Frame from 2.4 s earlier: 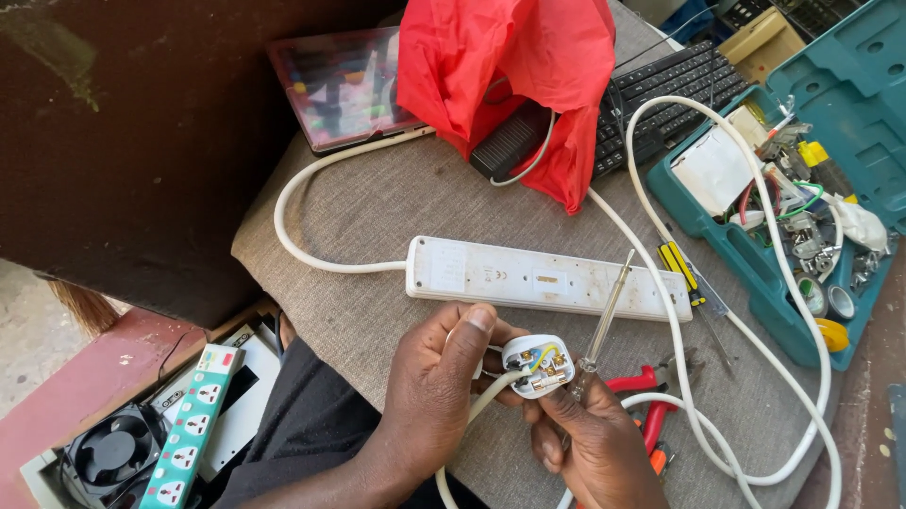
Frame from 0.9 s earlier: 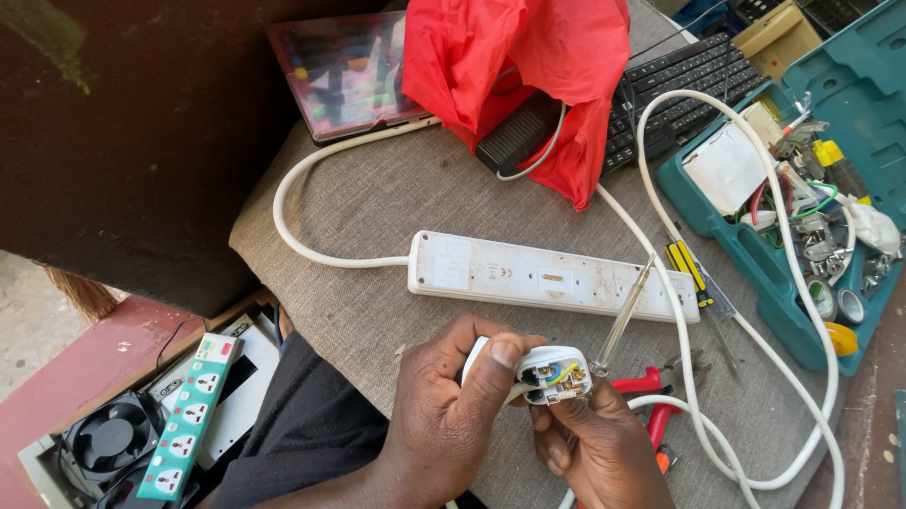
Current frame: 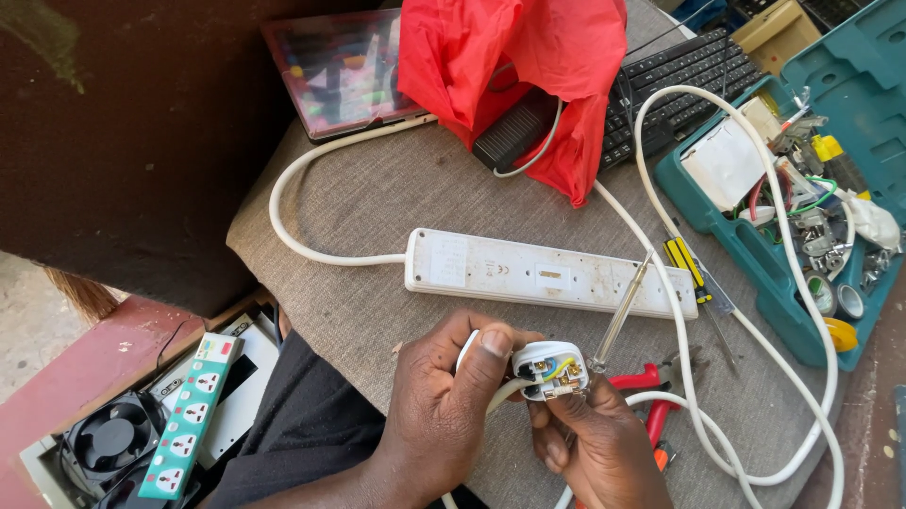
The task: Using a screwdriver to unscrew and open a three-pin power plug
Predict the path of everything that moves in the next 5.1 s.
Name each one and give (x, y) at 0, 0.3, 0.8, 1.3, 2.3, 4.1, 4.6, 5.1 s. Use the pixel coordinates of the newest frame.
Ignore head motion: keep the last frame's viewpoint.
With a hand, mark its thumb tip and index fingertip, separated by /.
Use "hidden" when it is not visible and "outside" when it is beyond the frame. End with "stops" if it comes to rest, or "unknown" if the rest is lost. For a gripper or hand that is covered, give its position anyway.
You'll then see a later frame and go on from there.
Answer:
white three-pin plug body: (552, 372) (551, 372) (550, 370) (540, 360) (541, 356) (530, 345) stops
white plug cover: (467, 352) (466, 353) (468, 353) (458, 338) (464, 331) (478, 346) stops
clear-handled tester screwdriver: (613, 334) (612, 334) (610, 333) (602, 331) (601, 329) (707, 451) (687, 443) (644, 454)
left hand: (500, 330)/(530, 346) (500, 333)/(530, 346) (503, 330)/(529, 348) (488, 304)/(517, 336) (515, 314)/(511, 336) (518, 354)/(514, 340) (514, 358)/(512, 344) (510, 355)/(511, 340)
right hand: (551, 386)/(542, 382) (550, 388)/(547, 382) (548, 384)/(542, 387) (548, 377)/(540, 378) (551, 374)/(543, 374) (769, 449)/(685, 488) (751, 415)/(707, 429) (653, 483)/(673, 465)

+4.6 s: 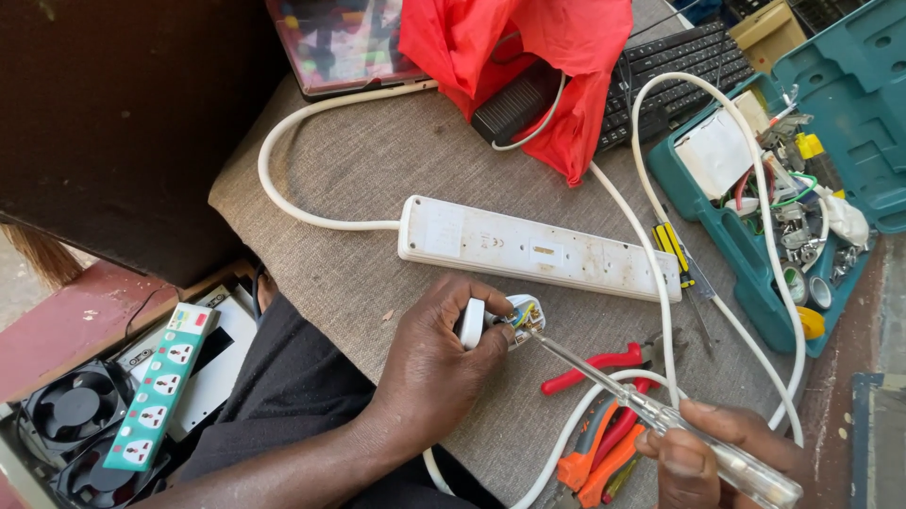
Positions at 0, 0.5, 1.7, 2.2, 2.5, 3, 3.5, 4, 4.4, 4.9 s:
white three-pin plug body: (521, 320) (521, 315) (530, 318) (525, 320) (515, 313) stops
clear-handled tester screwdriver: (665, 420) (632, 425) (659, 385) (602, 379) (589, 364) (636, 394) (633, 390) (644, 383) (627, 376) (641, 383)
left hand: (507, 330)/(506, 315) (503, 327)/(505, 312) (514, 326)/(507, 313) (508, 337)/(500, 317) (504, 334)/(487, 317) (493, 330)/(486, 315) (495, 332)/(493, 320) (498, 331)/(496, 320) stops
right hand: (729, 394)/(685, 408) (639, 452)/(660, 436) (627, 351)/(623, 324) (564, 337)/(568, 313) (550, 331)/(546, 315) (648, 365)/(626, 349) (635, 394)/(645, 368) (638, 377)/(664, 363) (615, 361)/(678, 344) (643, 367)/(701, 376)

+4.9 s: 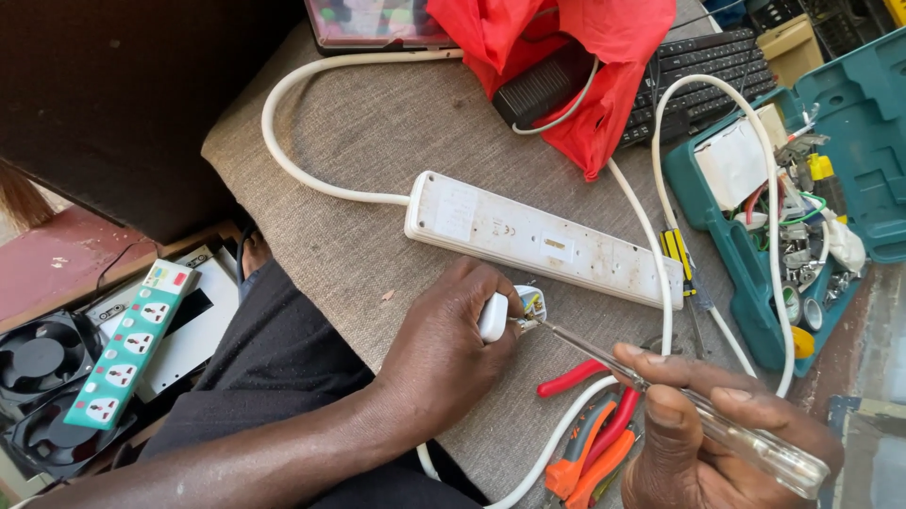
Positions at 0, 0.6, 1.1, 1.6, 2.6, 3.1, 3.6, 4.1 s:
clear-handled tester screwdriver: (672, 400) (672, 399) (675, 398) (679, 378) (667, 391) (669, 389) (694, 390) (684, 412)
left hand: (512, 326)/(515, 315) (513, 326)/(516, 317) (513, 327)/(515, 316) (518, 326)/(518, 318) (529, 332)/(512, 311) (521, 328)/(511, 312) (525, 336)/(508, 322) (525, 342)/(510, 331)
right hand: (677, 384)/(739, 400) (648, 376)/(803, 351) (713, 435)/(692, 347) (778, 382)/(718, 355) (690, 391)/(755, 411) (702, 382)/(774, 410) (731, 395)/(804, 408) (709, 436)/(778, 436)

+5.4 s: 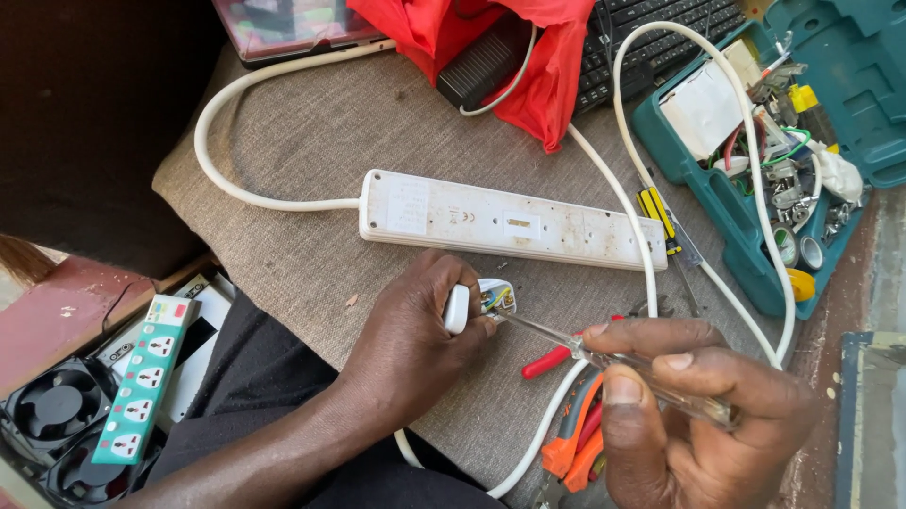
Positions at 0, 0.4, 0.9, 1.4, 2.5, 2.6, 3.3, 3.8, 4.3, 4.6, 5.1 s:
white three-pin plug body: (495, 298) (496, 299) (496, 302) (498, 299) (499, 301) (497, 300) (492, 303) (486, 296) (484, 297) (474, 297) (473, 293)
white plug cover: (456, 308) (456, 310) (455, 314) (456, 309) (458, 311) (456, 310) (417, 286) (410, 285) (411, 285) (406, 290) (400, 286)
clear-handled tester screwdriver: (612, 363) (623, 354) (624, 345) (646, 362) (630, 362) (673, 382) (577, 397) (541, 388) (539, 385) (525, 380) (526, 381)
left hand: (490, 324)/(468, 315) (489, 324)/(468, 316) (488, 326)/(469, 319) (489, 325)/(469, 319) (489, 325)/(471, 316) (488, 325)/(471, 316) (485, 326)/(441, 301) (484, 319)/(435, 297) (481, 316)/(436, 298) (473, 320)/(426, 299) (472, 315)/(423, 296)
right hand: (625, 377)/(691, 372) (634, 365)/(707, 357) (641, 349)/(704, 333) (665, 379)/(739, 368) (649, 381)/(712, 367) (691, 389)/(769, 382) (550, 342)/(549, 304) (516, 319)/(516, 293) (515, 317)/(514, 298) (505, 320)/(504, 297) (501, 312)/(508, 294)

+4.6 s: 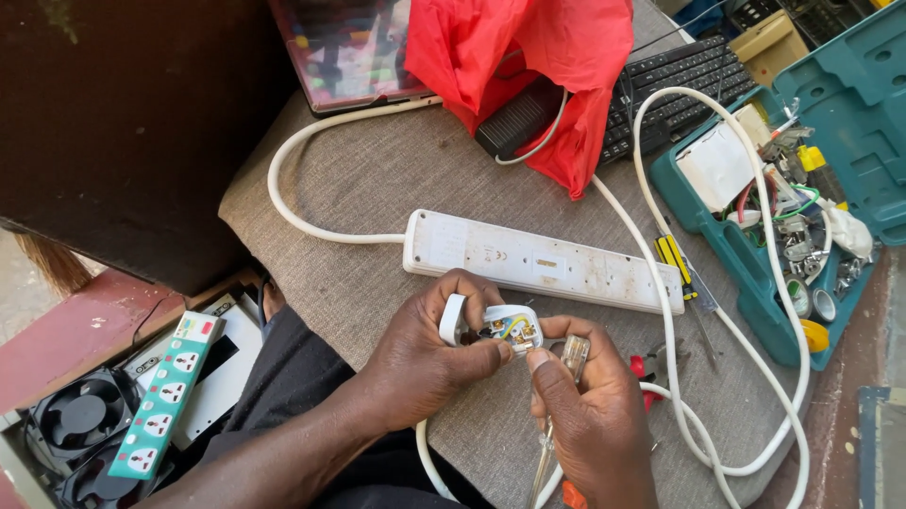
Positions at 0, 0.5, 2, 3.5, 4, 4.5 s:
white plug cover: (453, 320) (449, 315) (448, 314) (453, 293) (475, 316) hidden
clear-handled tester screwdriver: (556, 410) (557, 411) (560, 363) (569, 386) (567, 392) (551, 390)
left hand: (513, 350)/(471, 328) (513, 345)/(470, 325) (508, 333)/(467, 326) (494, 297)/(487, 305) (478, 262)/(507, 302) (526, 275)/(542, 313)
right hand: (539, 353)/(537, 331) (536, 345)/(540, 328) (527, 314)/(540, 340) (522, 359)/(509, 308) (512, 361)/(512, 320) (489, 362)/(511, 323)

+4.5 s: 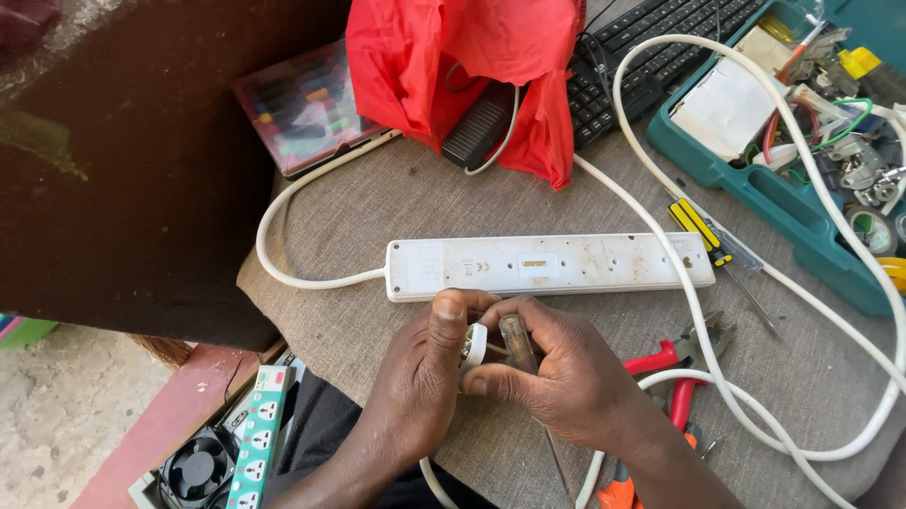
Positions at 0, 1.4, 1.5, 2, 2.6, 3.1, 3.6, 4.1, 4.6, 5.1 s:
white three-pin plug body: (473, 346) (428, 315) (426, 315) (418, 329) (422, 339) (424, 338) (408, 331) (409, 328) (411, 329) (404, 330)
clear-handled tester screwdriver: (535, 400) (605, 318) (572, 322) (534, 320) (491, 321) (494, 316) (548, 341) (550, 319) (547, 317) (535, 335)
small metal screw: hidden (526, 304) (526, 304) hidden hidden hidden (456, 327) (447, 320) (444, 323) (437, 326)
left hand: (449, 296)/(506, 323) (399, 256)/(441, 300) (405, 266)/(439, 297) (398, 261)/(442, 302) (406, 265)/(448, 305) (411, 268)/(452, 308) (387, 258)/(430, 297) (386, 256)/(426, 295) (396, 258)/(431, 300) (392, 263)/(423, 304)
right hand: (465, 382)/(485, 337) (575, 321)/(570, 314) (550, 320)/(544, 308) (528, 325)/(537, 319) (441, 336)/(441, 336) (438, 330)/(445, 326) (546, 303)/(536, 285) (618, 315)/(675, 245) (592, 316)/(636, 276) (603, 339)/(623, 328)

